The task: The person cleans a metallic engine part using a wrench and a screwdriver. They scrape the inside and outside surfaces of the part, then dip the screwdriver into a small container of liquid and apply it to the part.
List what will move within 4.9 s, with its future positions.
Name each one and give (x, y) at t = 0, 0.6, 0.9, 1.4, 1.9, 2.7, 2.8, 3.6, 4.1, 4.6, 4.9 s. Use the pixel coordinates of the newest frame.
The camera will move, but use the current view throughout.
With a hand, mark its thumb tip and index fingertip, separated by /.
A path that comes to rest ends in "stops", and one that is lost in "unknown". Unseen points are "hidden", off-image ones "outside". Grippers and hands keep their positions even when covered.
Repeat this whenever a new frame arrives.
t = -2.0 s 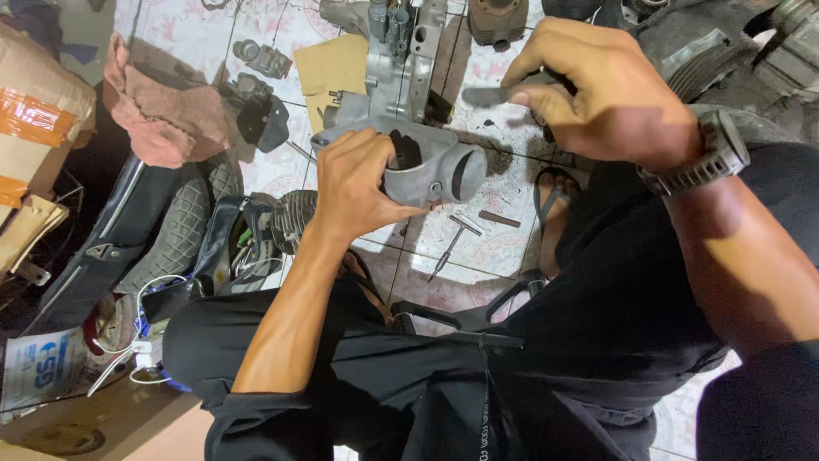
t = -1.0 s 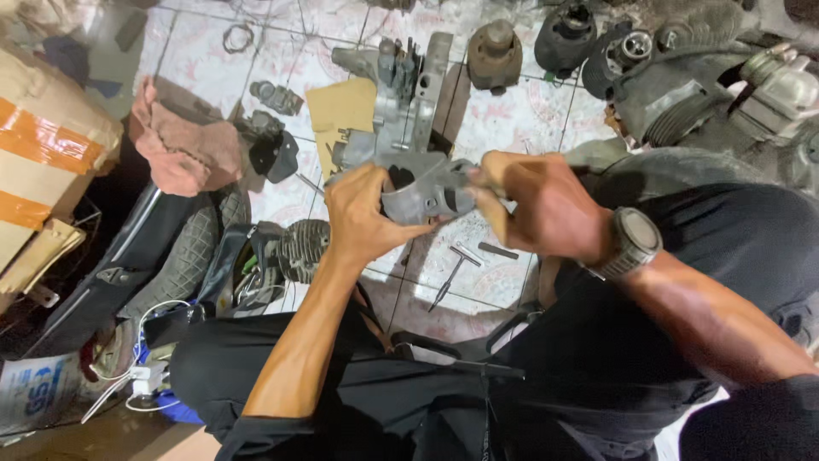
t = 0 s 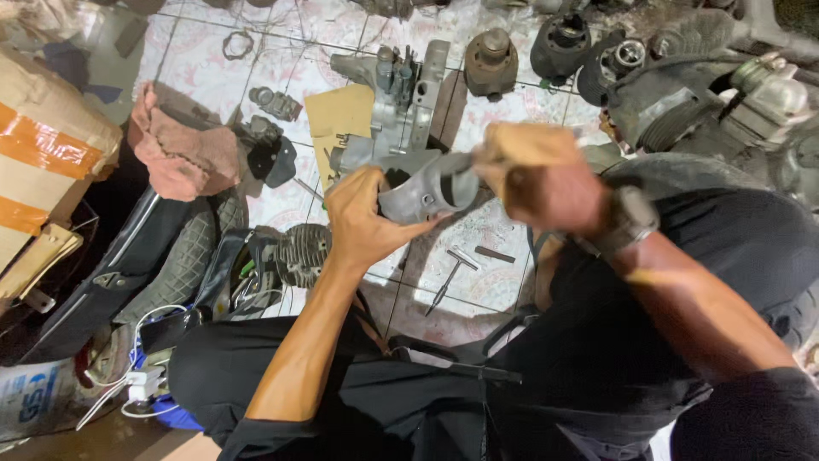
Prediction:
gray cast metal engine housing: (417, 187) (411, 183) (418, 176) (402, 164) (403, 167) (395, 157) (395, 158) (399, 170) stops
flat gray scraper strip: (471, 159) (486, 137) (470, 154) (468, 164) (468, 164) (478, 165) (470, 162) (471, 176) (479, 146) (466, 146) (468, 148)
left hand: (444, 208)/(382, 204) (440, 207)/(379, 202) (448, 197)/(386, 195) (429, 183)/(367, 190) (428, 190)/(370, 192) (424, 172)/(361, 191) (435, 170)/(367, 184) (426, 192)/(365, 195) (430, 188)/(370, 198) (435, 187)/(372, 190) (439, 188)/(375, 194)
right hand: (474, 155)/(484, 162) (499, 146)/(512, 146) (477, 165)/(489, 164) (476, 186)/(490, 194) (483, 174)/(500, 180) (490, 179)/(495, 180) (474, 173)/(488, 182) (486, 179)/(495, 185) (493, 162)/(502, 156) (475, 157)/(490, 156) (476, 162)/(487, 160)

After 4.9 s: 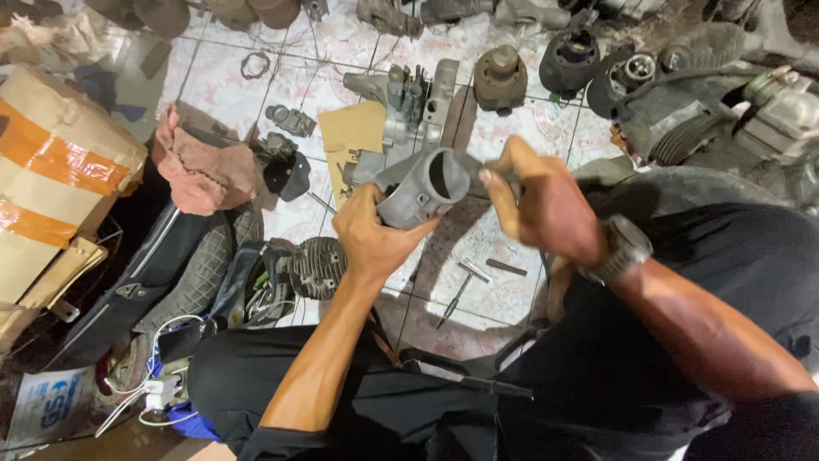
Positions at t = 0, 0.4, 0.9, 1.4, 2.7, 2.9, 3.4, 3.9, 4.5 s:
gray cast metal engine housing: (415, 187) (424, 192) (422, 193) (422, 194) (417, 175) (427, 173) (423, 173) (418, 173) (429, 176)
flat gray scraper strip: (476, 166) (459, 153) (460, 157) (463, 155) (444, 178) (458, 154) (442, 179) (437, 173) (464, 180)
left hand: (447, 206)/(386, 212) (454, 211)/(394, 215) (453, 207)/(392, 216) (449, 213)/(392, 214) (438, 205)/(387, 196) (453, 204)/(400, 198) (448, 199)/(392, 201) (449, 200)/(402, 194) (449, 204)/(401, 203)
right hand: (484, 180)/(495, 178) (477, 167)/(481, 166) (478, 174)/(486, 165) (478, 173)/(483, 159) (462, 204)/(466, 202) (468, 177)/(476, 182) (461, 201)/(470, 206) (458, 199)/(467, 206) (480, 196)/(478, 200)

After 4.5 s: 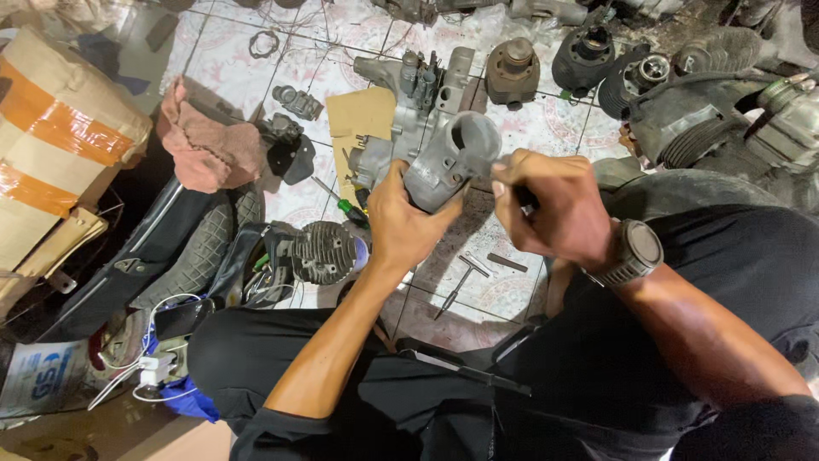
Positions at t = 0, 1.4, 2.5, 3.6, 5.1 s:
gray cast metal engine housing: (447, 161) (405, 162) (411, 161) (423, 161) (433, 151)
flat gray scraper strip: (484, 166) (478, 172) (472, 167) (487, 183) (547, 150)
left hand: (465, 191)/(416, 187) (449, 194)/(423, 192) (444, 187)/(416, 185) (452, 202)/(424, 184) (470, 197)/(439, 204)
right hand: (498, 184)/(497, 187) (480, 190)/(490, 181) (461, 182)/(476, 174) (481, 201)/(496, 197) (491, 174)/(496, 117)

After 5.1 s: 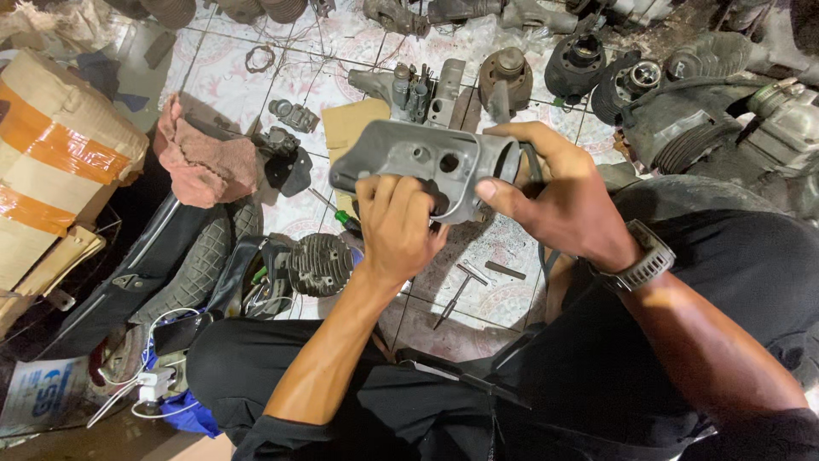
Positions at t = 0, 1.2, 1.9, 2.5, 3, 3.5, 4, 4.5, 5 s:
gray cast metal engine housing: (420, 166) (457, 202) (452, 199) (395, 189) (369, 162) (350, 185) (334, 192) stops
flat gray scraper strip: (531, 164) hidden hidden (503, 223) (505, 218) (507, 214) (509, 209) (499, 173) (484, 143)
left hand: (458, 211)/(428, 218) (408, 250)/(365, 177) (455, 239)/(398, 165) (397, 198)/(340, 158) (368, 171)/(295, 144) (320, 193)/(300, 173) (292, 194)/(307, 182) (288, 193)/(303, 171) (284, 191)/(297, 173)
right hand: (477, 188)/(480, 132) (550, 198)/(537, 139) (505, 155)/(461, 123) (502, 235)/(520, 245) unknown

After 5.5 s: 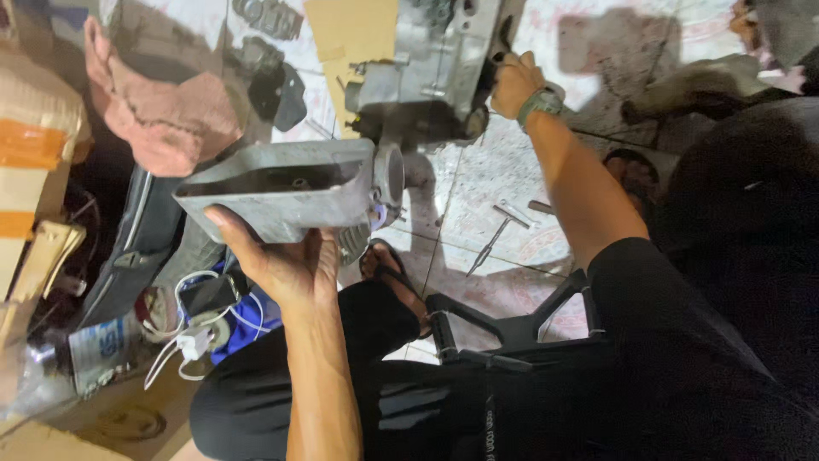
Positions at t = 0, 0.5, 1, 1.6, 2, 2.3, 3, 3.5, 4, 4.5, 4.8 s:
gray cast metal engine housing: (288, 188) (147, 233) (89, 266) (118, 258) (213, 229) (237, 224) (220, 232) (261, 237) (281, 229) (288, 232) (296, 220)
flat gray scraper strip: (499, 59) (417, 85) (318, 116) hidden hidden hidden hidden hidden hidden hidden hidden
small silver combination wrench: (514, 211) (514, 211) (514, 211) (514, 211) (514, 211) (509, 203) (492, 174) (439, 193) (413, 246) (422, 236) (424, 240)
left hand: (210, 216)/(238, 159) (49, 306)/(111, 223) outside/(91, 279) (51, 324)/(98, 262) (129, 292)/(171, 216) (153, 282)/(192, 207) (133, 295)/(184, 216) (141, 289)/(217, 214) (202, 283)/(236, 218) (242, 292)/(262, 229) (271, 275)/(286, 227)
right hand: (496, 96)/(504, 87) (513, 150)/(508, 135) (349, 142)/(335, 135) (350, 141)/(348, 153) (522, 208)/(525, 202) (515, 210)/(522, 213) (486, 195)/(497, 192) (448, 221)/(428, 220) (408, 287)/(410, 325) (424, 278)/(417, 315) (427, 284)/(418, 320)

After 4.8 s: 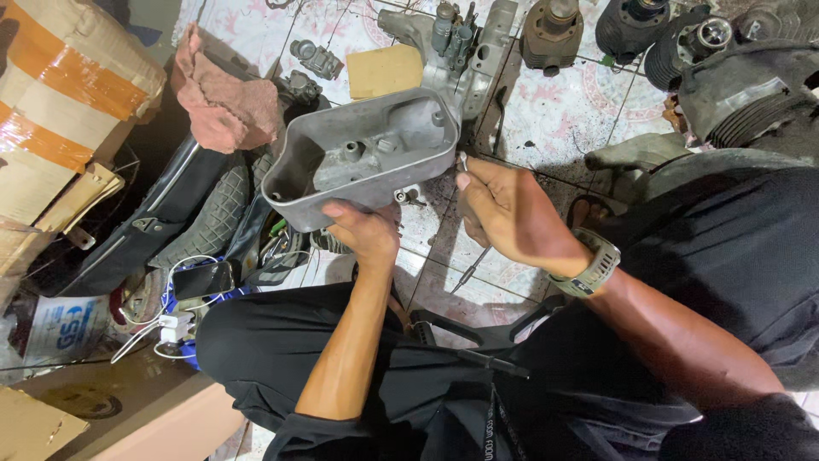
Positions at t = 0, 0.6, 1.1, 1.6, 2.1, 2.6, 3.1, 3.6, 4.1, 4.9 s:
gray cast metal engine housing: (362, 156) (409, 133) (434, 155) (415, 144) (419, 161) (435, 170) (441, 172) (437, 157) (440, 163) (435, 169)
small silver combination wrench: (463, 164) (502, 141) (511, 147) (542, 106) (520, 144) (523, 148) (521, 150) (534, 152) (558, 144) (607, 126)
left hand: (339, 188)/(347, 168) (391, 194)/(318, 131) (411, 197)/(379, 150) (383, 189)/(360, 143) (412, 224)/(331, 149) (433, 229)/(349, 158) (441, 232)/(360, 162) (399, 187)/(388, 148) (388, 189)/(391, 152) (389, 186)/(389, 153)
right hand: (468, 179)/(457, 208) (501, 157)/(483, 150) (512, 166)/(505, 158) (551, 131)/(526, 123) (543, 153)/(520, 136) (541, 164)/(517, 139) (536, 172)/(513, 148) (524, 157)/(513, 145) (538, 155)/(538, 138) (616, 122)/(566, 109)

